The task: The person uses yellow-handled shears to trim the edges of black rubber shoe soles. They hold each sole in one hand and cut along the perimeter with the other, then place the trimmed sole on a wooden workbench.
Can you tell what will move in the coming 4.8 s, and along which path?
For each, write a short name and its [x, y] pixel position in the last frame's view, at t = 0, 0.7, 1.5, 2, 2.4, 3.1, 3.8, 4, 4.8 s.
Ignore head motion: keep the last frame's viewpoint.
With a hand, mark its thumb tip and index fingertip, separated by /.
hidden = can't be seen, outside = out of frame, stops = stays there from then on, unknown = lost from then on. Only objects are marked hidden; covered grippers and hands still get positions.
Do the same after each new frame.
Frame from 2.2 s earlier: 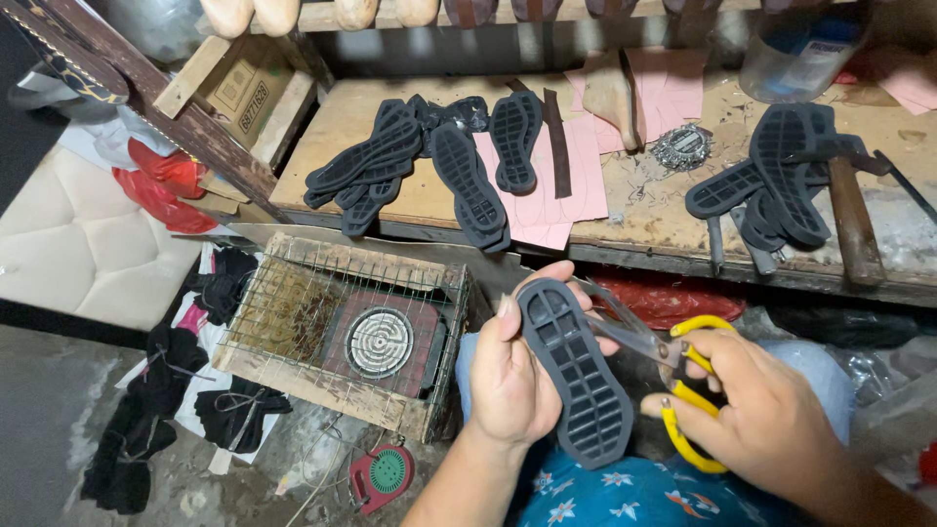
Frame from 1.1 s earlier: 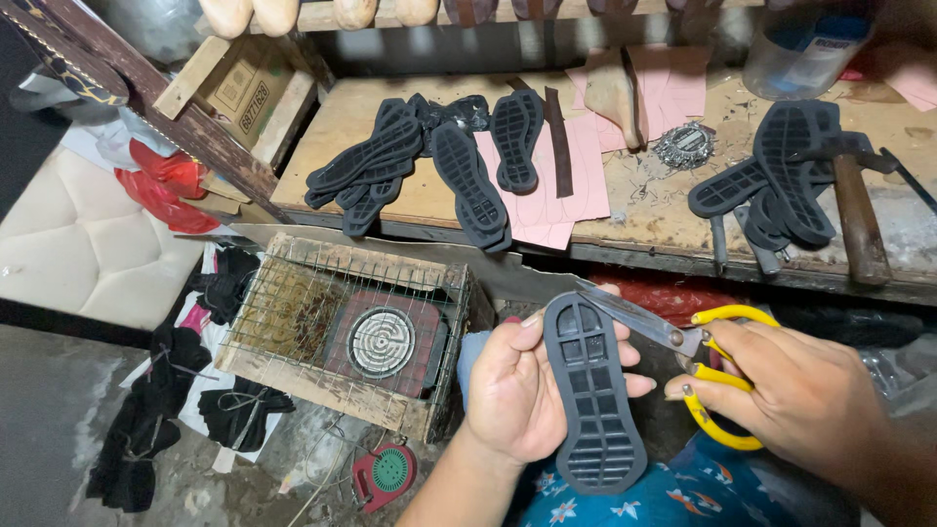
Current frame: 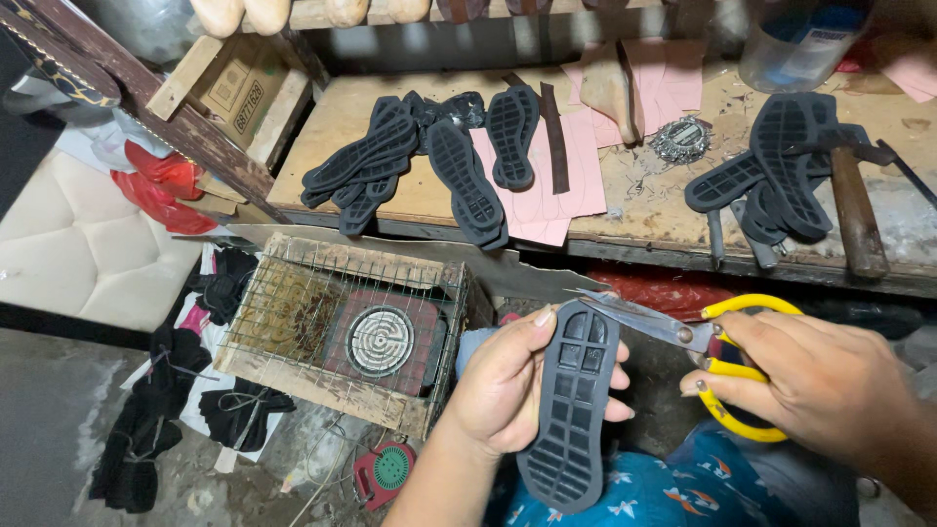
yellow-handled shears: [695, 338] [696, 338] [693, 339] [712, 361] [693, 379] [672, 338] [668, 344] [676, 343] [686, 344]
black rubber shoe sole: [574, 404] [572, 407] [569, 400] [578, 321] [536, 298] [486, 382] [495, 400] [495, 394] [494, 376]
left hand: [543, 313]/[601, 324] [554, 315]/[604, 330] [551, 313]/[605, 321] [596, 371]/[570, 302] [592, 356]/[571, 311] [510, 276]/[555, 270] [512, 290]/[557, 279] [518, 287]/[562, 283] [535, 290]/[579, 308]
right hand: [702, 401]/[724, 330] [703, 408]/[727, 333] [700, 406]/[726, 334] [702, 401]/[681, 338] [687, 428]/[661, 361] [658, 395]/[687, 327] [658, 402]/[690, 344] [666, 401]/[694, 333] [692, 407]/[712, 335]

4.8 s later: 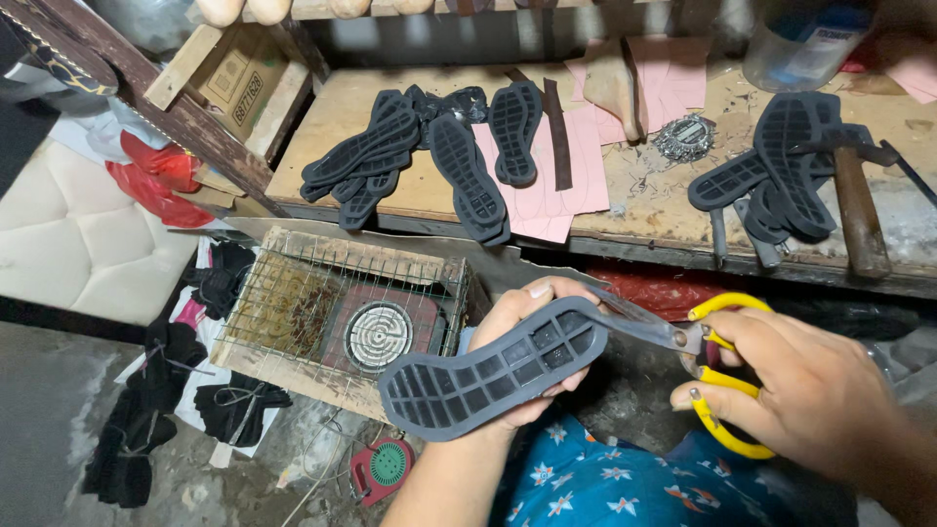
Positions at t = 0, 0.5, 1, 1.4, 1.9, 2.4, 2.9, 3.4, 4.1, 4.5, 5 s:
yellow-handled shears: [690, 343] [688, 351] [723, 355] [676, 289] [598, 293] [577, 301] [630, 293] [651, 350] [651, 351] [661, 347] [678, 314]
black rubber shoe sole: [498, 373] [498, 374] [462, 361] [483, 359] [495, 372] [497, 391] [511, 403] [495, 415] [498, 416] [502, 406] [629, 350]
left hand: [541, 286]/[584, 306] [544, 292]/[585, 302] [486, 253]/[524, 251] [522, 241]/[557, 245] [530, 261]/[581, 270] [512, 277]/[552, 283] [512, 287]/[556, 274] [493, 300]/[546, 278] [498, 300]/[552, 280] [501, 295]/[548, 273] [634, 392]/[606, 303]
right hand: [695, 405]/[715, 334] [698, 411]/[725, 342] [722, 391]/[757, 366] [722, 314]/[681, 299] [655, 301]/[644, 278] [615, 365]/[613, 350] [638, 326]/[654, 284] [649, 404]/[670, 338] [646, 402]/[658, 349] [663, 380]/[660, 357] [658, 352]/[640, 333]

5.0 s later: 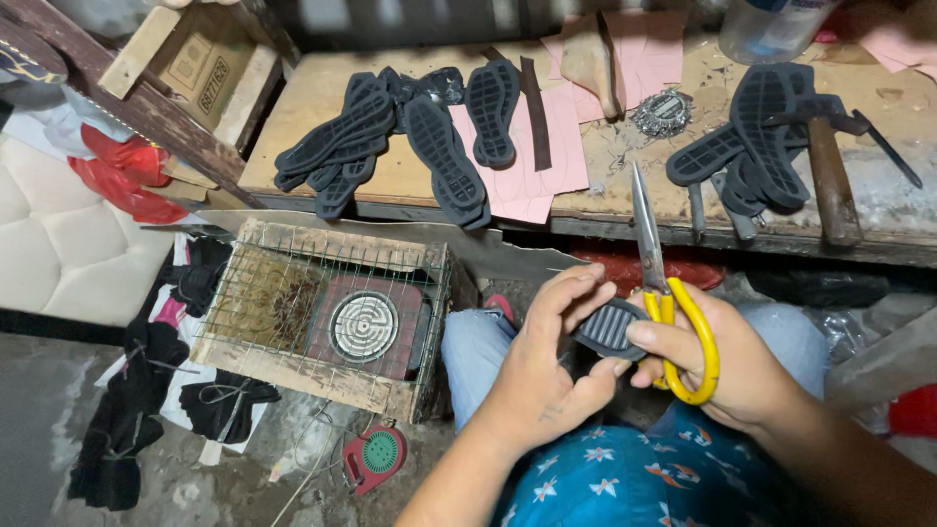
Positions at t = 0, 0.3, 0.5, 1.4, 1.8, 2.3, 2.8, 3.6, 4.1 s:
yellow-handled shears: [657, 290] [669, 311] [640, 346] [641, 363] [639, 364] [638, 381] stops
black rubber shoe sole: [609, 328] [573, 274] [533, 295] [485, 289] [494, 295] [496, 296] [504, 288] [529, 294] [531, 297]
left hand: [615, 369]/[584, 282] [525, 299]/[528, 271] [521, 297]/[523, 268] [503, 305]/[501, 282] [507, 308]/[506, 283] [513, 311]/[507, 288] [521, 300]/[516, 276] [540, 309]/[535, 275] [517, 303]/[529, 270]
right hand: [638, 329]/[621, 311] [632, 360]/[639, 311] [618, 398]/[616, 343] [650, 422]/[661, 372] [656, 420]/[657, 360] [651, 437]/[641, 390] [656, 415]/[631, 392] [647, 417]/[627, 394] [648, 419]/[626, 392]

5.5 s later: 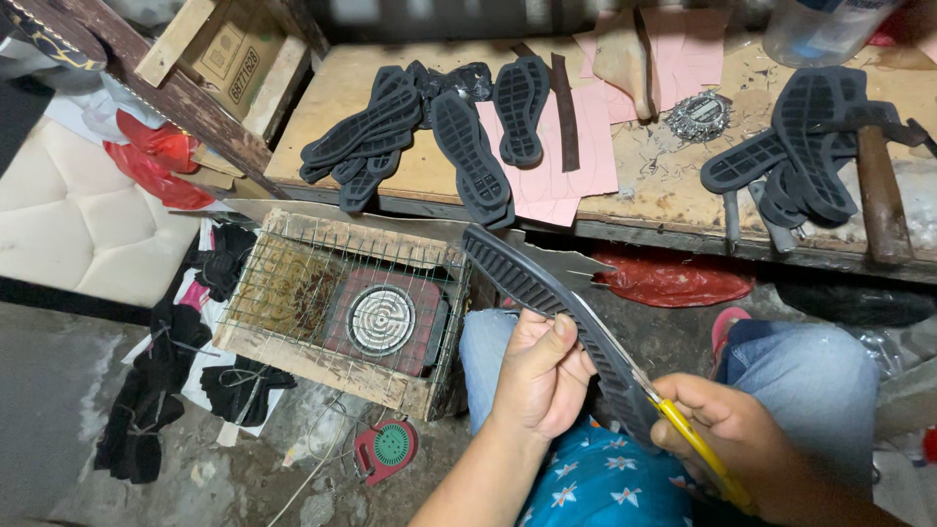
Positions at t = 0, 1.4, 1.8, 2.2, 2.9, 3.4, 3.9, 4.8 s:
yellow-handled shears: [653, 395] [652, 397] [656, 390] [658, 391] [655, 369] [660, 375] [661, 367] [655, 366]
black rubber shoe sole: [577, 319] [583, 324] [595, 329] [597, 333] [575, 340] [578, 341] [582, 344] [588, 358]
left hand: [565, 319]/[572, 293] [577, 322]/[576, 291] [584, 322]/[584, 299] [584, 322]/[586, 303] [553, 327]/[564, 287] [556, 329]/[564, 293] [567, 335]/[571, 290] [556, 329]/[565, 290]
right hand: [651, 429]/[641, 413] [645, 435]/[642, 407] [657, 431]/[635, 394] [659, 430]/[644, 406] [659, 412]/[655, 360] [669, 407]/[663, 372] [663, 399]/[670, 353] [677, 412]/[665, 355]

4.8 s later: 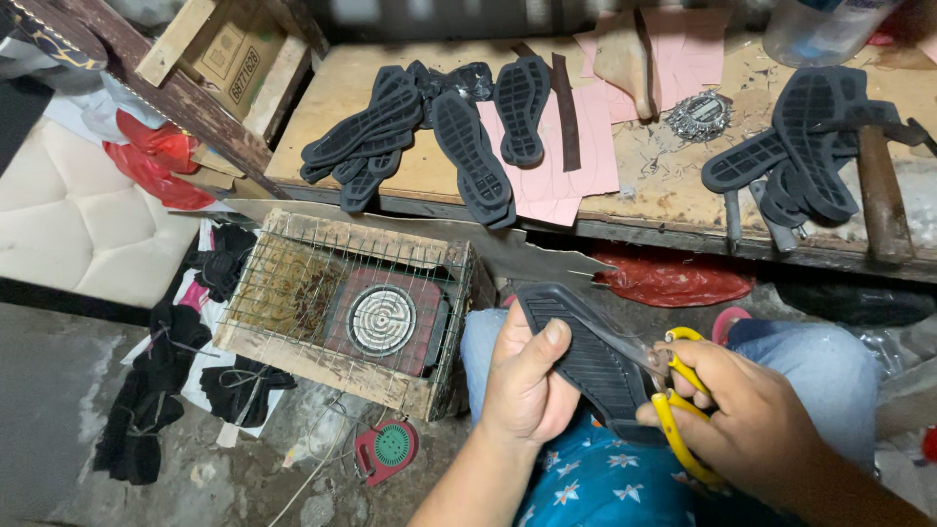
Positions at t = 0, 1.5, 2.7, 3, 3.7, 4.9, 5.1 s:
yellow-handled shears: [657, 365] [679, 362] [709, 365] [710, 369] [713, 372] [730, 307] [749, 299]
black rubber shoe sole: [591, 357] [589, 357] [591, 359] [594, 364] [599, 368] [639, 356] [635, 322]
left hand: [560, 328]/[568, 289] [557, 333]/[573, 309] [582, 357]/[596, 330] [577, 356]/[591, 330] [596, 373]/[611, 356] [613, 351]/[575, 345] [586, 326]/[611, 361]
right hand: [680, 411]/[667, 354] [673, 418]/[680, 350] [735, 413]/[730, 343] [732, 421]/[732, 360] [736, 428]/[722, 346] [684, 347]/[697, 313] [688, 351]/[707, 309]

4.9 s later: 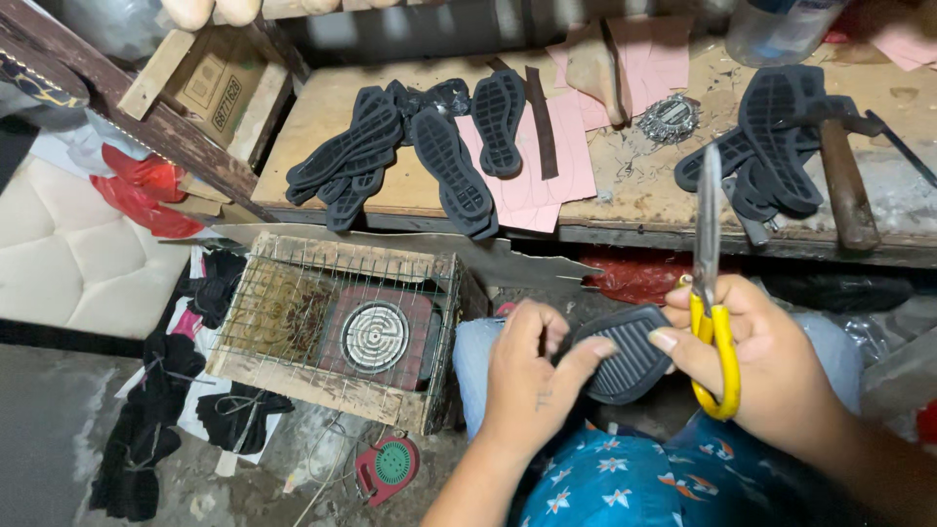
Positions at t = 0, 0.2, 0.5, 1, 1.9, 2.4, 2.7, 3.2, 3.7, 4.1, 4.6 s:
yellow-handled shears: [706, 300] [722, 292] [676, 345] [673, 364] [670, 364] [665, 367] [669, 374] [680, 366] [659, 357] [664, 354] [677, 344]
black rubber shoe sole: [622, 354] [616, 321] [516, 296] [479, 296] [482, 298] [491, 301] [494, 300] [463, 293] [476, 297] [489, 296] [495, 318]
left hand: [597, 351]/[560, 348] [570, 328]/[598, 361] [515, 309]/[517, 269] [478, 308]/[472, 255] [494, 312]/[487, 272] [501, 313]/[497, 275] [503, 315]/[500, 279] [479, 319]/[457, 275] [506, 332]/[491, 300] [517, 332]/[503, 289] [476, 327]/[487, 260]
right hand: [665, 342]/[676, 308] [668, 346]/[684, 304] [667, 407]/[661, 343] [699, 420]/[693, 373] [695, 410]/[685, 346] [691, 415]/[678, 358] [694, 448]/[672, 423] [689, 430]/[685, 348] [670, 423]/[681, 354] [673, 415]/[687, 349] [674, 402]/[684, 337]

